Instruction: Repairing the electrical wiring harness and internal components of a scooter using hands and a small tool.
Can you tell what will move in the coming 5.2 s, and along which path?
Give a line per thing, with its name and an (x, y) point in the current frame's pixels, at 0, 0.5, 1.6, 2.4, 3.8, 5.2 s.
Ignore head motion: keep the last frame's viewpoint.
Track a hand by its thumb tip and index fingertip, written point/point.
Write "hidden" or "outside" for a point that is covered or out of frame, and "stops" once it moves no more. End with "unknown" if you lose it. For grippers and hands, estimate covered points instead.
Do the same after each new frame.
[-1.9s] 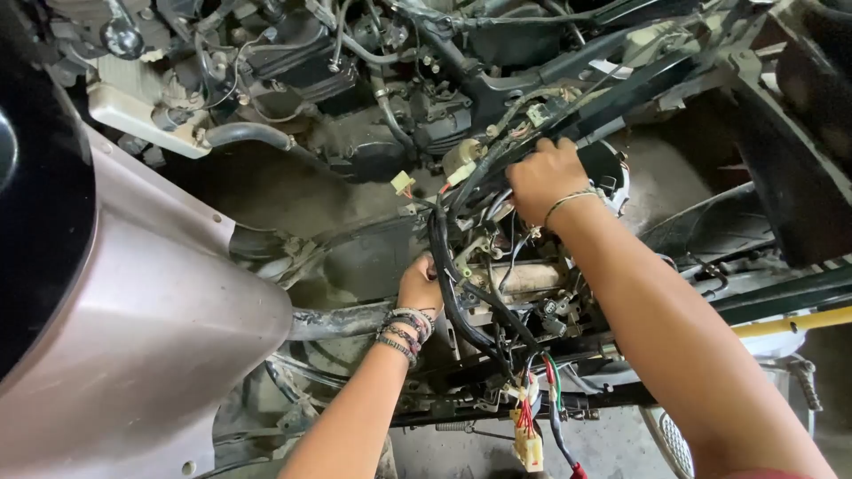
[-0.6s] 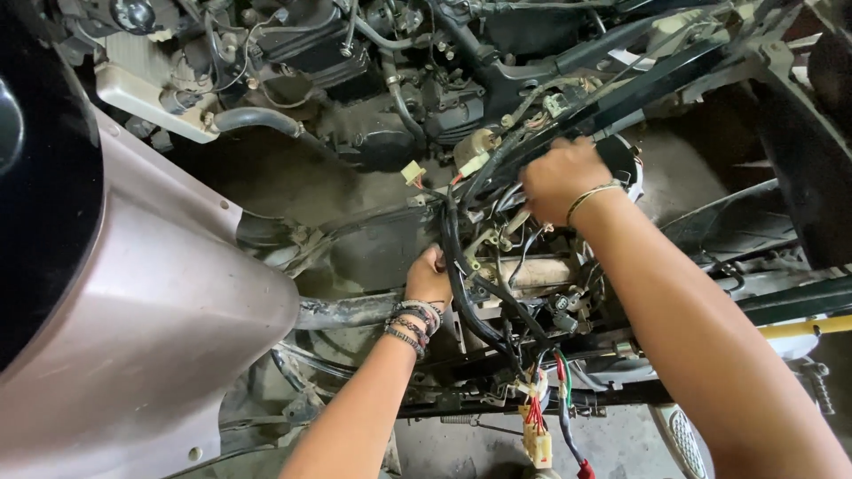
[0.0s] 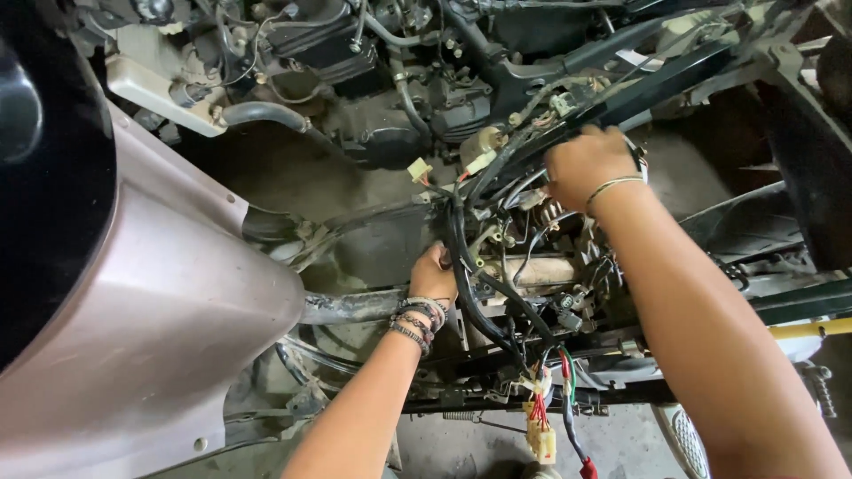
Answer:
small pale-handled brush: (532, 198) (519, 211) (493, 207) (485, 219) (498, 232) (491, 228)
left hand: (462, 259)/(455, 263) (462, 256)/(454, 263) (459, 258)/(454, 264) (455, 262)/(458, 267) (482, 247)/(478, 239) (483, 249)/(472, 237)
right hand: (552, 189)/(566, 181) (537, 195)/(545, 198) (497, 208)/(509, 214) (496, 247)/(497, 234) (506, 220)/(527, 212) (500, 221)/(522, 221)

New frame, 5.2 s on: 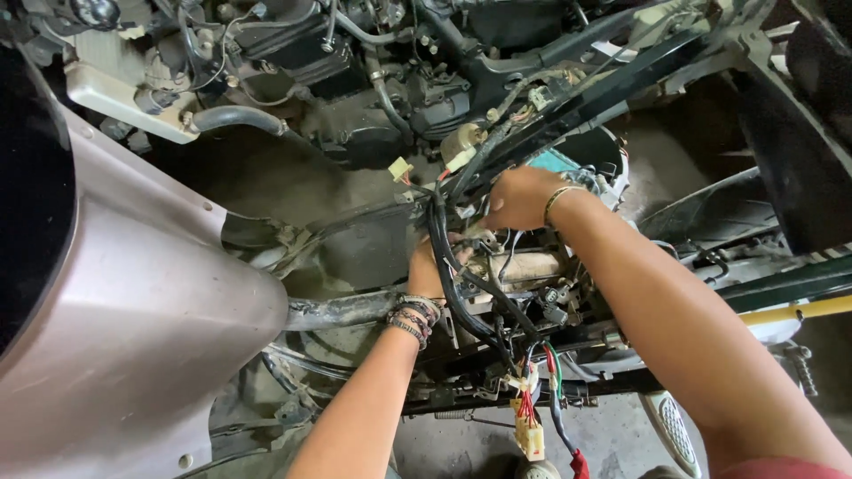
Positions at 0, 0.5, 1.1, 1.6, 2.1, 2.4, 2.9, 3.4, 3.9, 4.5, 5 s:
small pale-handled brush: (475, 229) (481, 226) (466, 236) (468, 231) (466, 240) (476, 232) (483, 229) (496, 213) (499, 212) (488, 208) (481, 216)
right hand: (483, 222)/(506, 221) (491, 219)/(514, 218) (477, 244)/(483, 230) (476, 240)/(484, 230) (471, 225)/(497, 221) (481, 224)/(498, 213) (491, 223)/(508, 213) (497, 204)/(524, 195) (509, 202)/(529, 204) (509, 197)/(513, 199) (497, 216)/(503, 212)

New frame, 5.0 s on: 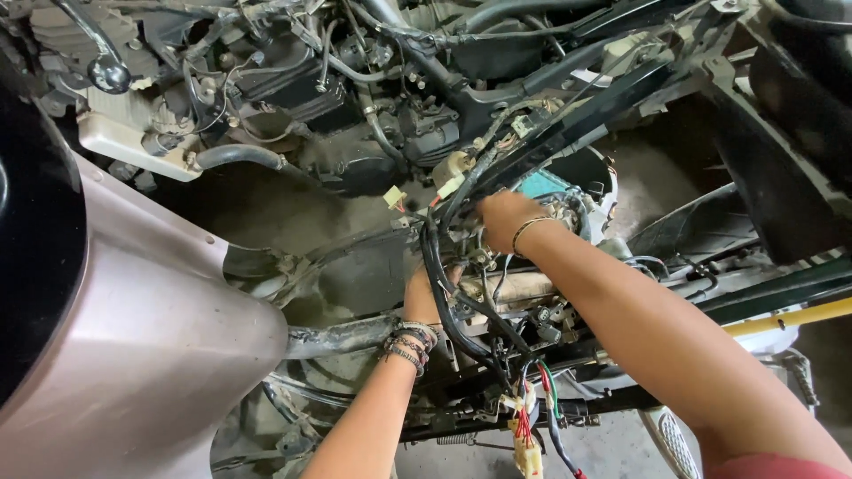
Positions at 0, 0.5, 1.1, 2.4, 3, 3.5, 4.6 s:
small pale-handled brush: (475, 233) (464, 235) (475, 232) (473, 231) (497, 216) (513, 211) (547, 197)
left hand: (452, 265)/(445, 253) (454, 267)/(447, 258) (455, 270)/(449, 262) (457, 270)/(444, 266) (433, 263)/(424, 255) stops
right hand: (490, 232)/(496, 228) (480, 233)/(486, 234) (491, 230)/(494, 224) (490, 230)/(502, 231) (516, 208)/(528, 212) (537, 195)/(541, 194) (581, 179)/(589, 175)

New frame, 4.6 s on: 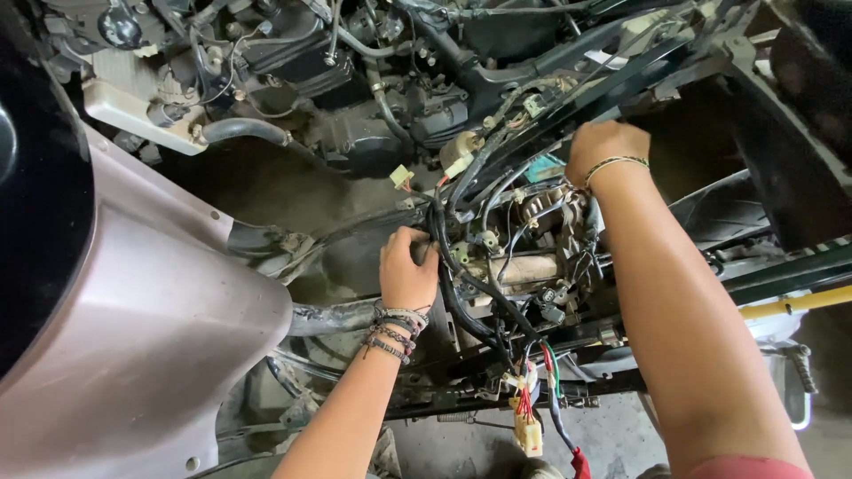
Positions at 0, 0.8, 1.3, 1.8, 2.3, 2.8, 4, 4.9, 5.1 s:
small pale-handled brush: (552, 184) (538, 185) (525, 185) (518, 189) (511, 188) (503, 194) (504, 196) (503, 202) (526, 191)
right hand: (588, 166)/(596, 162) (563, 158)/(571, 163) (553, 166)/(563, 167) (547, 175)/(554, 174) (541, 177)/(549, 183) (528, 189)/(535, 193) (527, 195)/(534, 196) (532, 190)/(538, 190) (557, 167)/(564, 166)

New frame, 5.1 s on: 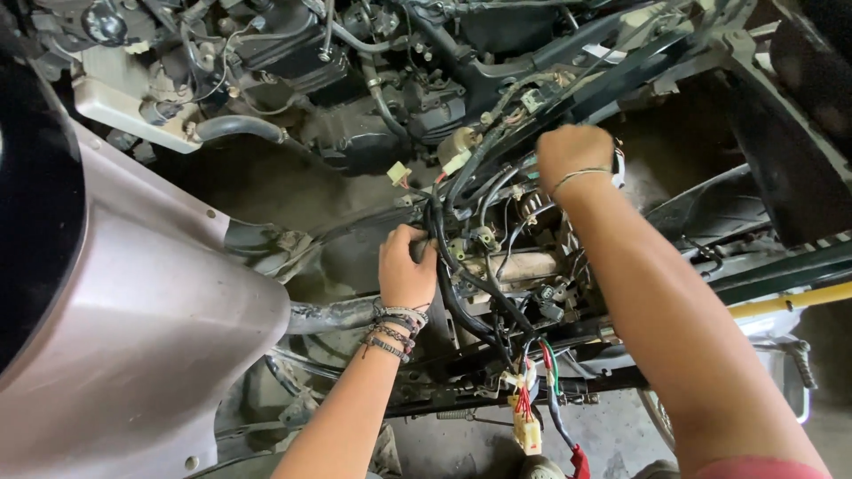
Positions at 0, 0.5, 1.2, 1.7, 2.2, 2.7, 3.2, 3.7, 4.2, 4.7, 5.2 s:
small pale-handled brush: (526, 188) (476, 207) (479, 207) (489, 155) (492, 137) (486, 133) (491, 128) (471, 160) (464, 181) (479, 148) (479, 143)
left hand: (434, 244)/(425, 240) (433, 244)/(424, 240) (435, 241)/(426, 238) (440, 238)/(432, 238) (436, 236)/(431, 238) (425, 226)/(423, 225) (432, 175)/(429, 181) (433, 176)/(433, 181) (436, 174)/(433, 178) (442, 174)/(443, 175) (442, 171)/(440, 174)
right hand: (557, 163)/(564, 162) (498, 207)/(509, 218) (497, 205)/(506, 212) (511, 165)/(512, 165) (524, 143)/(519, 132) (516, 136)/(519, 131) (517, 134)/(529, 128) (475, 193)/(487, 182) (487, 188)/(480, 202) (493, 155)/(503, 158) (502, 153)/(510, 150)

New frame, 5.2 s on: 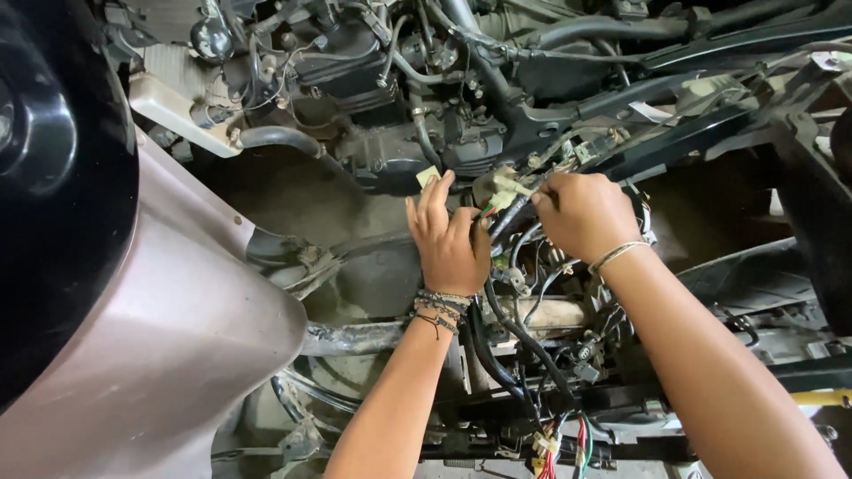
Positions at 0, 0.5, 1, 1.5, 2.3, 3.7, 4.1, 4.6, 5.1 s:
small pale-handled brush: (518, 188) (504, 185) (513, 186) (518, 185) (527, 183) (518, 205) (504, 239) (504, 248) (500, 234)
left hand: (482, 214)/(478, 216) (477, 216)/(476, 216) (479, 218)/(477, 218) (483, 217)/(479, 218) (471, 219)/(463, 201) (472, 304)/(456, 293) (472, 309)/(455, 293) (468, 314)/(455, 288) (468, 306)/(456, 276)
right hand: (542, 201)/(549, 198) (523, 199)/(522, 194) (525, 183)/(543, 184) (515, 163)/(528, 171) (557, 193)/(559, 185) (537, 217)/(529, 209) (536, 245)/(526, 240) (534, 239)/(534, 243) (528, 225)/(534, 231)

